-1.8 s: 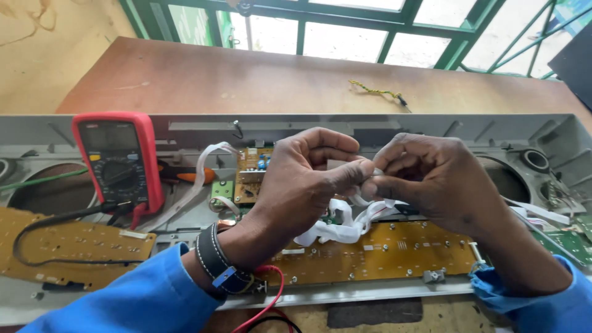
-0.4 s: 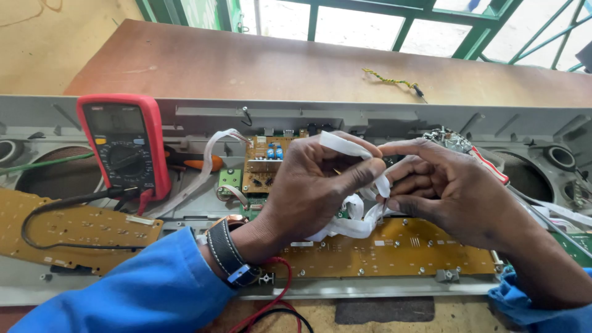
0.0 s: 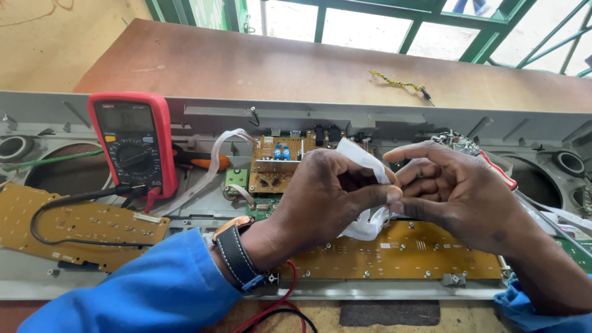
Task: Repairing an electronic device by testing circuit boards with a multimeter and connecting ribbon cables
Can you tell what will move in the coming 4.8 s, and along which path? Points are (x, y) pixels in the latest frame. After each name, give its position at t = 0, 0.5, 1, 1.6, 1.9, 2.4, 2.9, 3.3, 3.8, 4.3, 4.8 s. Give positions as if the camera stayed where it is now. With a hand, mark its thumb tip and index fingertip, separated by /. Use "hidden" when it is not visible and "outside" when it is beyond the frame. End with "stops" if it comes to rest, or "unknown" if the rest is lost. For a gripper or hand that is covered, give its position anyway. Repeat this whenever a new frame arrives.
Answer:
white foam-wrapped ribbon cable: (388, 192) (390, 191) (387, 196) (393, 193) (393, 193) (391, 192) (398, 190) (401, 184) (398, 186) (408, 183) (408, 186)
left hand: (402, 191)/(376, 208) (400, 200)/(389, 193) (391, 210)/(394, 186) (394, 188)/(382, 202) (392, 199)/(379, 212) (387, 166)/(383, 171) (407, 175)/(402, 168) (403, 175)/(396, 177) (397, 163)/(395, 172) (395, 166)/(391, 176) (400, 181)/(396, 188)
right hand: (393, 208)/(383, 162) (392, 214)/(382, 174) (388, 222)/(379, 170) (385, 218)/(390, 169) (383, 217)/(383, 173) (383, 220)/(379, 208) (386, 221)/(384, 223) (399, 201)/(397, 185) (399, 200)/(390, 196) (410, 190)/(399, 190) (407, 192)/(407, 199)

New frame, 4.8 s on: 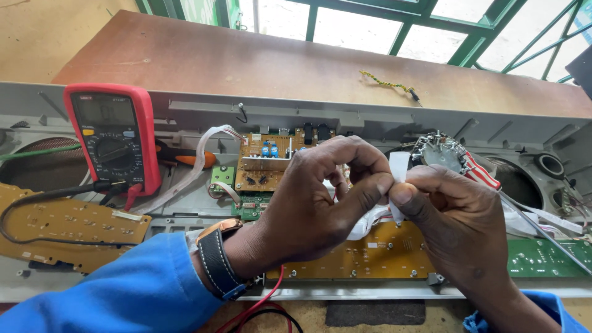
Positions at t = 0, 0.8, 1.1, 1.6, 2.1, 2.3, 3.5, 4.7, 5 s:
white foam-wrapped ribbon cable: (396, 185) (390, 184) (392, 183) (389, 185) (384, 183) (381, 188) stops
left hand: (388, 180)/(384, 187) (372, 166)/(365, 178) (384, 172)/(385, 172) (386, 185)/(376, 197) (378, 182)/(369, 188) (374, 189)/(362, 193) (386, 187)/(369, 198) (379, 182)/(373, 194) (387, 178)/(381, 170)
right hand: (395, 192)/(395, 199) (395, 192)/(392, 196) (397, 190)/(393, 196) (395, 190)/(396, 196) (383, 193)/(384, 192) (381, 196)/(386, 191) (381, 203)/(383, 202) (387, 192)/(395, 193) (387, 194)/(391, 194)

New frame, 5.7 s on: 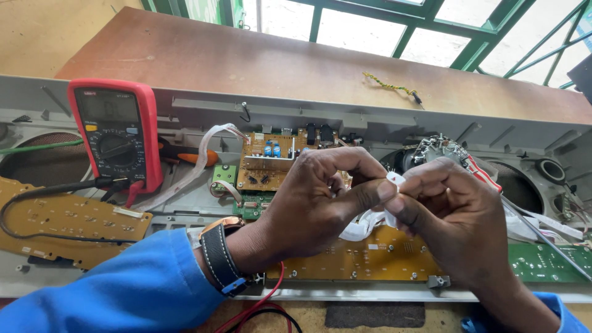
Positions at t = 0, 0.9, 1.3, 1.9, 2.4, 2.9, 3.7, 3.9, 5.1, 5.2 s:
white foam-wrapped ribbon cable: (393, 192) (392, 194) (381, 200) (396, 191) (390, 187) (378, 189) (378, 186) (375, 186) (372, 177) (374, 178)
small scrap of white foam wrap: hidden hidden (367, 159) (362, 241) (358, 321) stops
left hand: (394, 188)/(388, 198) (390, 181)/(386, 190) (369, 145)/(360, 160) (380, 185)/(379, 188) (388, 168)/(376, 174) (376, 162)/(368, 176) (371, 154)/(361, 168) (371, 152)/(362, 167) (366, 149)/(360, 164) (371, 155)/(364, 172)
right hand: (392, 201)/(406, 194) (393, 201)/(391, 194) (387, 210)/(385, 205) (403, 196)/(395, 190) (393, 205)/(391, 186) (379, 207)/(383, 206) (384, 197)/(381, 201) (385, 199)/(381, 189) (386, 186)/(394, 172) (384, 188)/(392, 176)

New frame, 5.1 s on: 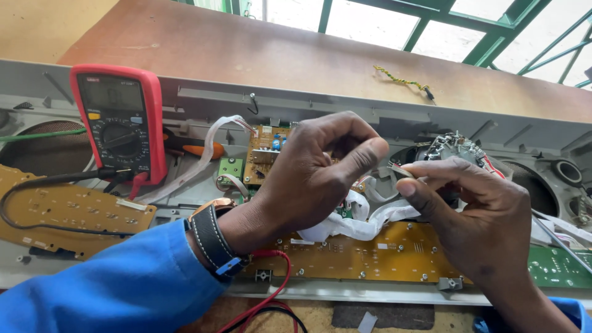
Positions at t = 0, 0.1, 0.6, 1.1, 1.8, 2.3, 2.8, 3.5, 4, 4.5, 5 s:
white foam-wrapped ribbon cable: (388, 176) (392, 177) (393, 194) (397, 191) (402, 193) (401, 193) (395, 191) (383, 180) (375, 163) (374, 165) (380, 168)
short thin grey ribbon wire: hidden hidden hidden hidden hidden hidden hidden (367, 153) (363, 141) (369, 151) hidden
left hand: (386, 145)/(378, 161) (392, 152)/(382, 170) (396, 181)/(385, 193) (397, 169)/(393, 190) (404, 180)/(402, 187) (403, 182)/(399, 189) (398, 171)/(387, 185) (362, 159)/(366, 158) (360, 158)/(349, 166) (355, 165)/(350, 167) (361, 147)/(357, 150)
right hand: (402, 185)/(411, 171) (400, 187)/(409, 174) (401, 196)/(401, 191) (411, 188)/(408, 191) (420, 185)/(409, 188) (414, 186)/(406, 191) (401, 195)/(404, 186) (404, 154)/(395, 148) (385, 158)/(374, 151) (386, 149)/(381, 144) (396, 143)/(388, 139)

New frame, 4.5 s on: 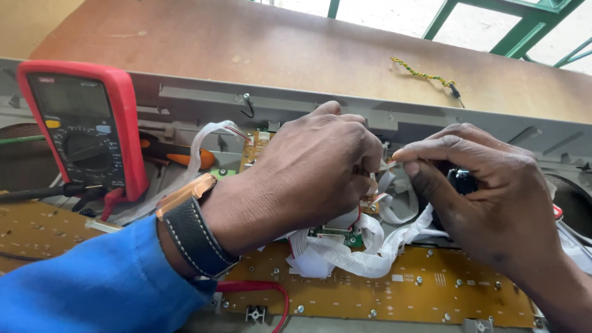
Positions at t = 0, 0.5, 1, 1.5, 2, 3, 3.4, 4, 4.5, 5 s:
white foam-wrapped ribbon cable: (388, 183) (397, 188) (399, 188) (396, 186) (381, 185) (382, 191) (380, 198) (382, 187) (378, 190) (379, 191)
short thin grey ribbon wire: (383, 165) hidden hidden hidden hidden hidden hidden (373, 160) stops
left hand: (365, 181)/(359, 184) (372, 158)/(368, 161) (367, 175)/(364, 170) (374, 174)/(358, 178) (353, 169)/(352, 172) (383, 167)/(368, 186) (385, 175)/(366, 197) (374, 140)/(380, 161) (362, 147)/(374, 165) (364, 152)/(373, 168)
right hand: (405, 165)/(398, 158) (418, 159)/(408, 152) (426, 154)/(416, 148) (420, 161)/(410, 156) (400, 179)/(394, 165) (398, 190)/(395, 173) (394, 193)/(386, 183) (395, 172)/(387, 166) (385, 175)/(375, 173) (387, 175)/(372, 176)

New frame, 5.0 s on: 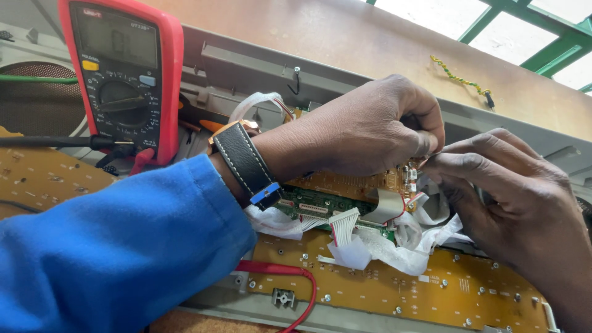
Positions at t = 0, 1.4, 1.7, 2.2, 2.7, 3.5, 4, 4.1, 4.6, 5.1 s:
white foam-wrapped ribbon cable: (429, 188) (427, 198) (427, 200) (430, 193) (428, 200) (452, 185) (450, 189) (449, 187) (451, 191) (449, 194)
short thin grey ribbon wire: (426, 158) hidden hidden hidden hidden hidden (484, 144) stops
left hand: (422, 145)/(428, 163) (421, 146)/(427, 160) (421, 144)/(428, 161) (425, 139)/(438, 123) (437, 135)/(441, 117) (445, 166)/(440, 177) (443, 179)/(427, 192) (437, 177)/(420, 193) (429, 188)/(411, 193) (425, 186)/(413, 192)
right hand: (441, 173)/(425, 171) (439, 178)/(419, 178) (437, 178)/(417, 178) (428, 176)/(417, 168) (429, 181)/(422, 167) (438, 199)/(438, 188) (445, 196)/(451, 188) (445, 199)/(450, 191) (452, 195)/(454, 194) (453, 189)/(462, 187)

